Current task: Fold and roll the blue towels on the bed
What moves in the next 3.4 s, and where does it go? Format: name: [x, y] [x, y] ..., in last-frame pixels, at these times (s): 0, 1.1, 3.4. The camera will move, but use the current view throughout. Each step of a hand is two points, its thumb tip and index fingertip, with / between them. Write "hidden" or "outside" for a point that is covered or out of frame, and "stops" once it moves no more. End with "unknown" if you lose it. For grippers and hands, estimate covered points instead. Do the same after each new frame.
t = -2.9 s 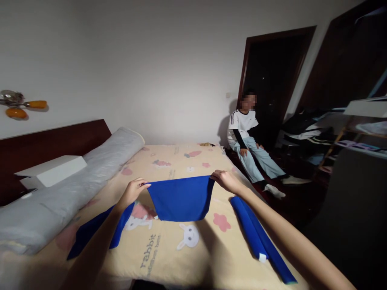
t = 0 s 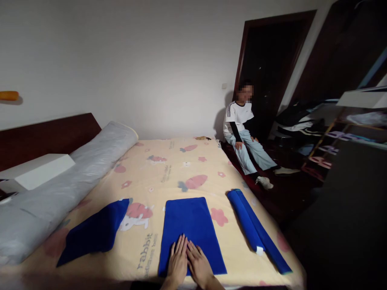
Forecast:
left hand: [183, 254]/[188, 240] [171, 239]/[174, 227] unknown
right hand: [188, 263]/[182, 247] [204, 233]/[204, 223] unknown

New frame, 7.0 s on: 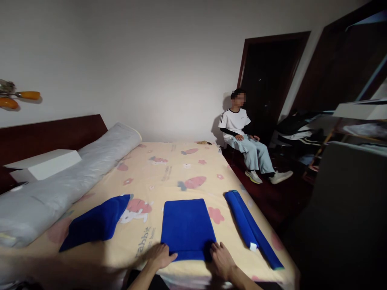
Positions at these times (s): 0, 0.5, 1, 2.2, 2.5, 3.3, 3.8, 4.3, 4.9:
left hand: [175, 254]/[168, 253] [175, 254]/[174, 249] [178, 263]/[180, 257] [170, 266]/[174, 254] [169, 263]/[171, 258] [162, 258]/[170, 251] [160, 262]/[166, 255] unknown
right hand: [211, 264]/[209, 254] outside/[174, 260] outside/[178, 260] [201, 273]/[192, 256] [216, 265]/[207, 255] [220, 257]/[213, 249] [220, 255]/[216, 249] [220, 249]/[218, 246] [191, 259]/[188, 253]

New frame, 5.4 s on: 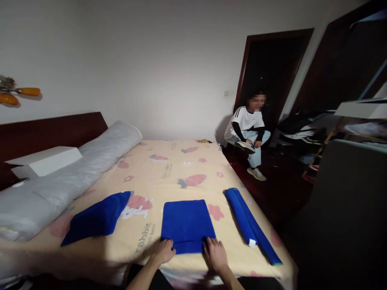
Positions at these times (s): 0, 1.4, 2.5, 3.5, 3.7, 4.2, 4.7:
left hand: [173, 250]/[173, 248] [173, 245]/[173, 239] [170, 261]/[176, 239] [165, 246]/[169, 243] [163, 245]/[166, 236] [177, 252]/[181, 238] [170, 252]/[174, 236]
right hand: [206, 242]/[205, 242] [205, 238]/[204, 239] [217, 255]/[209, 243] [216, 243]/[213, 236] [216, 240]/[215, 237] [190, 247]/[187, 244] [207, 241]/[204, 240]

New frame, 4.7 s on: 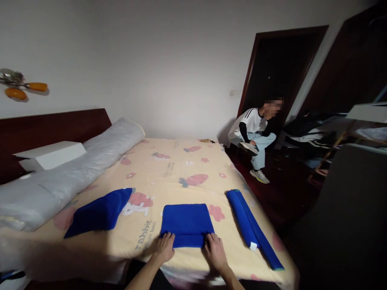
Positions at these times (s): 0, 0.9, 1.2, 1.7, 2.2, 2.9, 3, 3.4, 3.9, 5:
left hand: [170, 250]/[174, 234] [169, 250]/[179, 236] [167, 241]/[175, 233] [166, 242]/[175, 231] [176, 255]/[185, 239] [173, 252]/[177, 235] [173, 251]/[178, 235] [166, 249]/[172, 236] [161, 245]/[166, 239] [170, 235]/[171, 233]
right hand: [207, 242]/[205, 240] [212, 250]/[203, 239] [212, 245]/[205, 237] [213, 244]/[206, 238] [203, 251]/[197, 238] [208, 253]/[202, 237] [208, 253]/[202, 237] [214, 252]/[206, 240] [213, 243]/[210, 239] [201, 240]/[202, 231]

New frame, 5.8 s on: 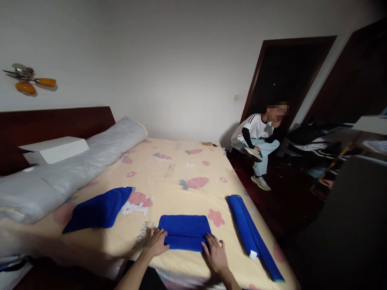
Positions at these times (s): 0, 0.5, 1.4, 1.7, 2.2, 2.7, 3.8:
blue towel: [184, 232] [185, 232] [184, 231] [184, 231] [184, 232] [185, 232] [188, 243]
left hand: [168, 246]/[168, 237] [167, 245]/[169, 234] [166, 252]/[169, 235] [164, 251]/[170, 233] [175, 242]/[177, 232] [168, 249]/[175, 239] unknown
right hand: [203, 244]/[202, 236] [197, 241]/[195, 234] [187, 232]/[186, 225] [191, 226]/[192, 218] [197, 237]/[196, 230] [202, 251]/[196, 243] [217, 252]/[211, 241]

